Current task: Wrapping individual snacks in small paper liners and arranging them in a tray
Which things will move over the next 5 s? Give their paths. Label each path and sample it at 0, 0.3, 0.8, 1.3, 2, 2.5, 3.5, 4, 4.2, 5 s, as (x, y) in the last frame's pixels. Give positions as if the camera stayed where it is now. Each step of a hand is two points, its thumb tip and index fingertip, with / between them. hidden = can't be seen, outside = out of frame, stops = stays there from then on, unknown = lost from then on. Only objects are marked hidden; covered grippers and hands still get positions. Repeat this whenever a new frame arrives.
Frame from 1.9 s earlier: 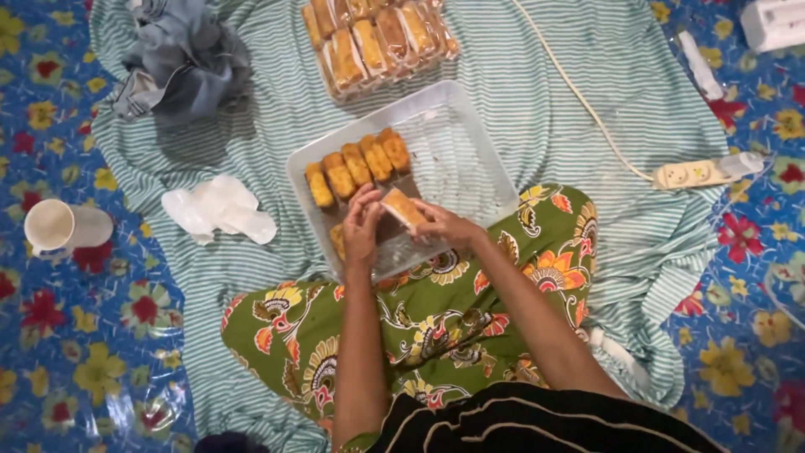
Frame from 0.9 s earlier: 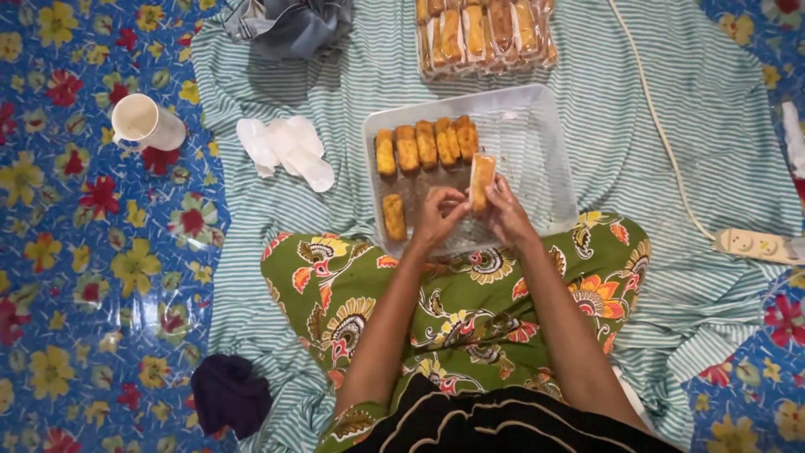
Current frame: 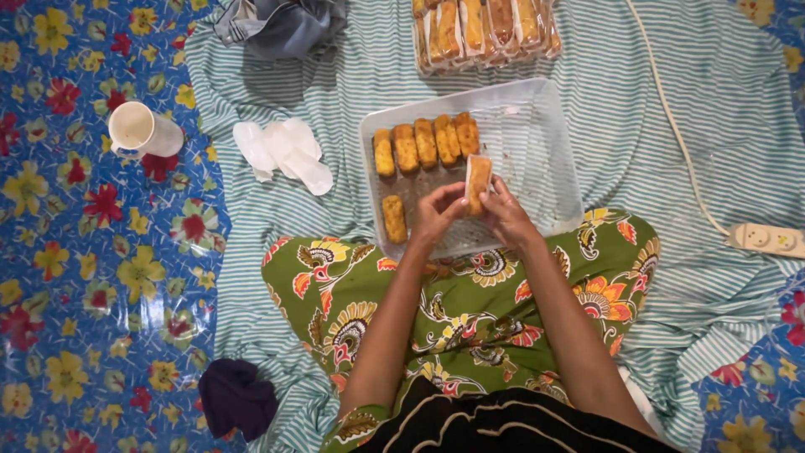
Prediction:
golden snack in white paper liner: (478, 182) (478, 181) (476, 186) (479, 188) (477, 188) (465, 190) (479, 186) (501, 89) (489, 40) (474, 22)
left hand: (468, 202)/(461, 182) (472, 207)/(458, 191) (476, 214)/(464, 195) (474, 216)/(462, 194) (468, 214)/(457, 193) (455, 203)/(443, 184) (468, 203)/(458, 191) (463, 197)/(458, 187) (461, 194)/(460, 189) (467, 192)/(468, 188)
right hand: (480, 198)/(480, 177) (479, 197)/(481, 174) (473, 204)/(474, 177) (476, 201)/(482, 176) (482, 205)/(488, 176) (466, 207)/(474, 175) (473, 196)/(479, 169) (490, 96)/(501, 61) (483, 43)/(484, 19) (474, 17)/outside

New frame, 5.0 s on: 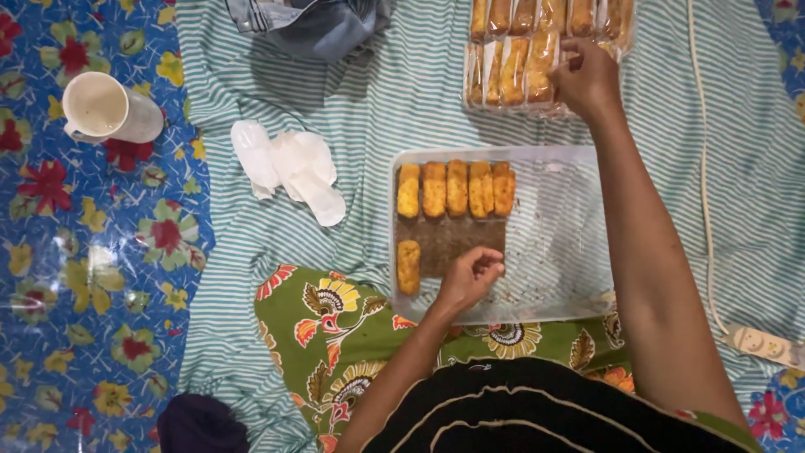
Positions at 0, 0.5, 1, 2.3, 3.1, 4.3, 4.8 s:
golden snack in white paper liner: (542, 67) (541, 64) (541, 59) (558, 70) stops
left hand: (501, 267)/(501, 260) (499, 267)/(499, 260) (499, 266)/(499, 260) (497, 264)/(490, 253) (410, 239)/(448, 229) (400, 257)/(442, 231) (420, 254)/(481, 245)
right hand: (551, 71)/(560, 46) (526, 90)/(554, 76) (521, 84)/(563, 33) (531, 131)/(551, 116) (438, 266)/(460, 234) (434, 262)/(462, 241) (469, 236)/(488, 213)

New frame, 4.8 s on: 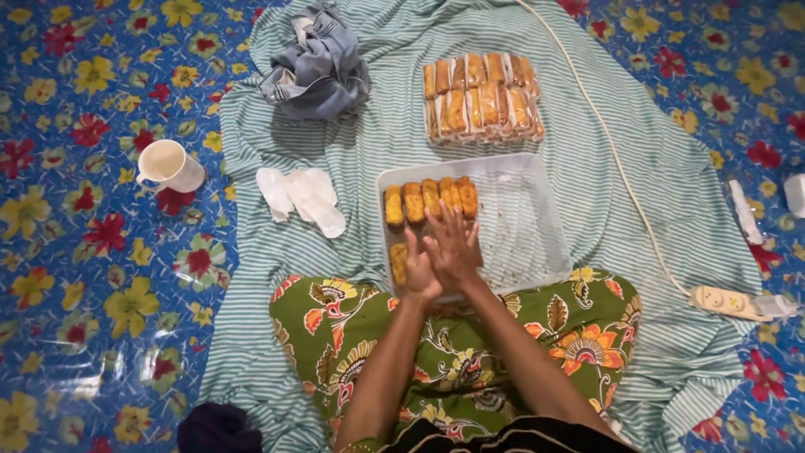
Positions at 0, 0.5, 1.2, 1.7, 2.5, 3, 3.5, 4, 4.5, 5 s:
left hand: (406, 228)/(451, 215) (431, 233)/(460, 241) (463, 263)/(465, 247) (475, 270)/(472, 272) (479, 275)/(476, 261) (474, 267)/(478, 266) (477, 268)/(474, 268) (475, 264)/(472, 271) (473, 262)/(468, 263) (464, 263)/(466, 241)
right hand: (447, 229)/(458, 207) (476, 243)/(496, 213) (480, 255)/(488, 240) (481, 256)/(485, 247) (479, 262)/(487, 270) (487, 262)/(491, 272) (474, 259)/(489, 264) (480, 263)/(496, 234) (476, 262)/(491, 271) (478, 261)/(486, 261)

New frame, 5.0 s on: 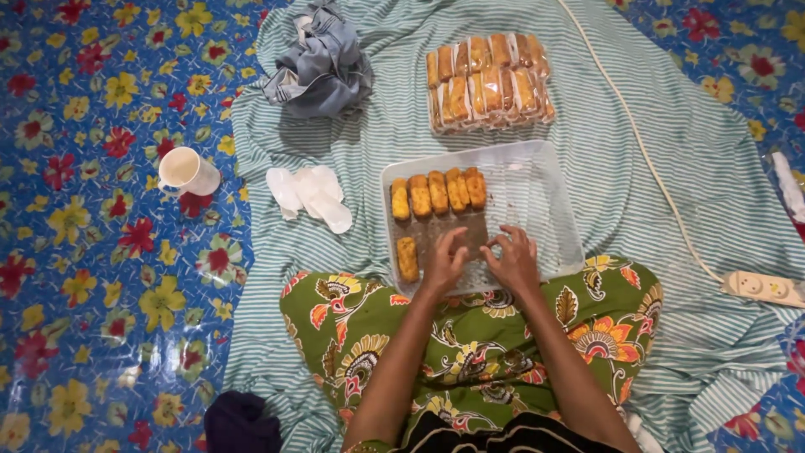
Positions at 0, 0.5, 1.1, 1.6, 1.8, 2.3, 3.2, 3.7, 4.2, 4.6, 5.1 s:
left hand: (466, 251)/(467, 229) (503, 244)/(502, 216) (458, 233)/(477, 205) (546, 266)/(538, 211) (492, 227)/(489, 194) (468, 236)/(493, 210) (469, 253)/(462, 221) (464, 259)/(463, 253) (465, 261)/(465, 259) stops
right hand: (482, 249)/(490, 248) (473, 244)/(470, 221) (448, 250)/(444, 215) (496, 241)/(482, 221) (540, 222)/(496, 206) (481, 256)/(474, 210) (545, 229)/(498, 202) (485, 444)/(498, 343) outside/(411, 402) (389, 424)/(361, 380) (429, 434)/(396, 390)

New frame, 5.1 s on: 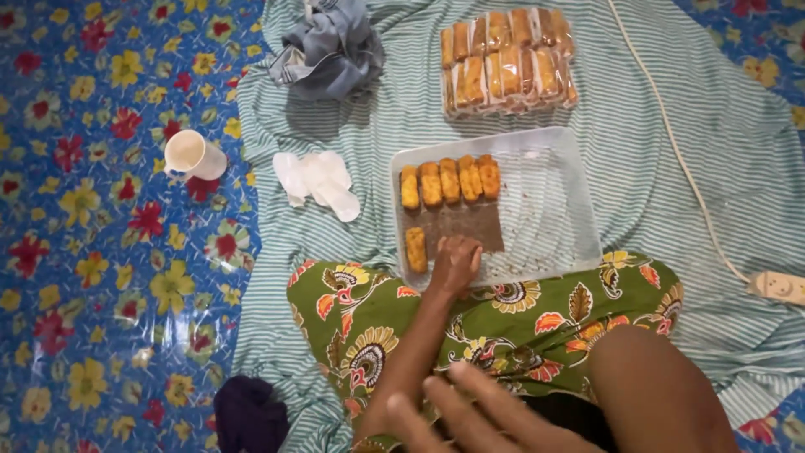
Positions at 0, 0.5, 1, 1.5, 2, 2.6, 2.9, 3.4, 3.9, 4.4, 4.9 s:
white paper liner: (340, 200) (340, 200) (340, 200) (340, 200) (340, 200) (326, 181) (441, 199) (491, 238) (491, 235) (490, 230) (494, 234)
left hand: (479, 250)/(479, 249) (479, 248)/(481, 246) (482, 242)/(481, 232) (438, 209)/(438, 204) (348, 206)/(334, 212) (348, 203)/(345, 203) (424, 211)/(424, 205) (473, 236)/(473, 231) (473, 226)/(472, 227) (467, 223)/(469, 225) (475, 234)/(471, 221)
right hand: (438, 446)/(404, 398) outside/(410, 425) (480, 265)/(481, 229) (497, 248)/(505, 230) (496, 246)/(503, 235) (497, 246)/(501, 236) (501, 237)/(504, 230) (500, 231)/(517, 208) (517, 220)/(516, 219) (522, 220)/(516, 220) (519, 224)/(516, 232)

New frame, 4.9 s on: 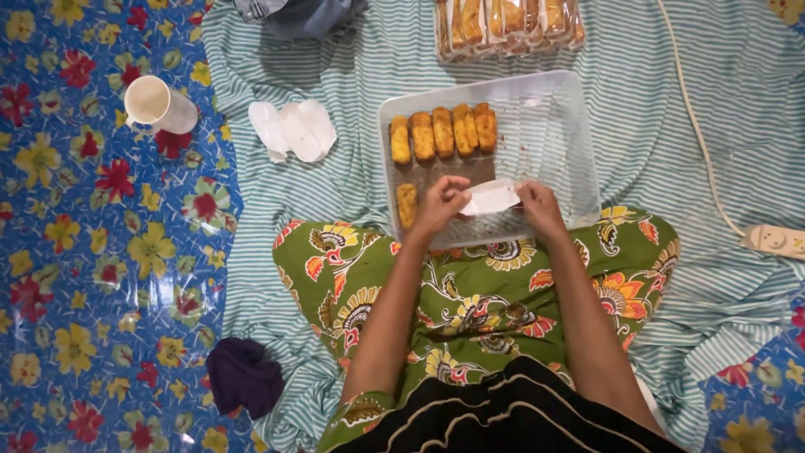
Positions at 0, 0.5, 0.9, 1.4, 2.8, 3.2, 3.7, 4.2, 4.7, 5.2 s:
white paper liner: (489, 198) (487, 201) (485, 201) (488, 201) (474, 199) (472, 200) (470, 197) (479, 197) stops
left hand: (468, 197)/(465, 182) (466, 196)/(466, 185) (469, 194)/(467, 186) (468, 193)/(466, 186) (450, 194)/(448, 189) (456, 192)/(447, 190) (385, 166)/(377, 163) (373, 177)/(371, 170) (375, 175)/(376, 170) (378, 176)/(378, 171)
right hand: (515, 185)/(511, 194) (517, 190)/(519, 184) (518, 195)/(510, 198) (515, 190)/(517, 181) (503, 207)/(500, 189) (495, 210)/(490, 194) (496, 204)/(495, 191) (421, 200)/(414, 180) (408, 206)/(408, 188) (407, 212)/(401, 194)

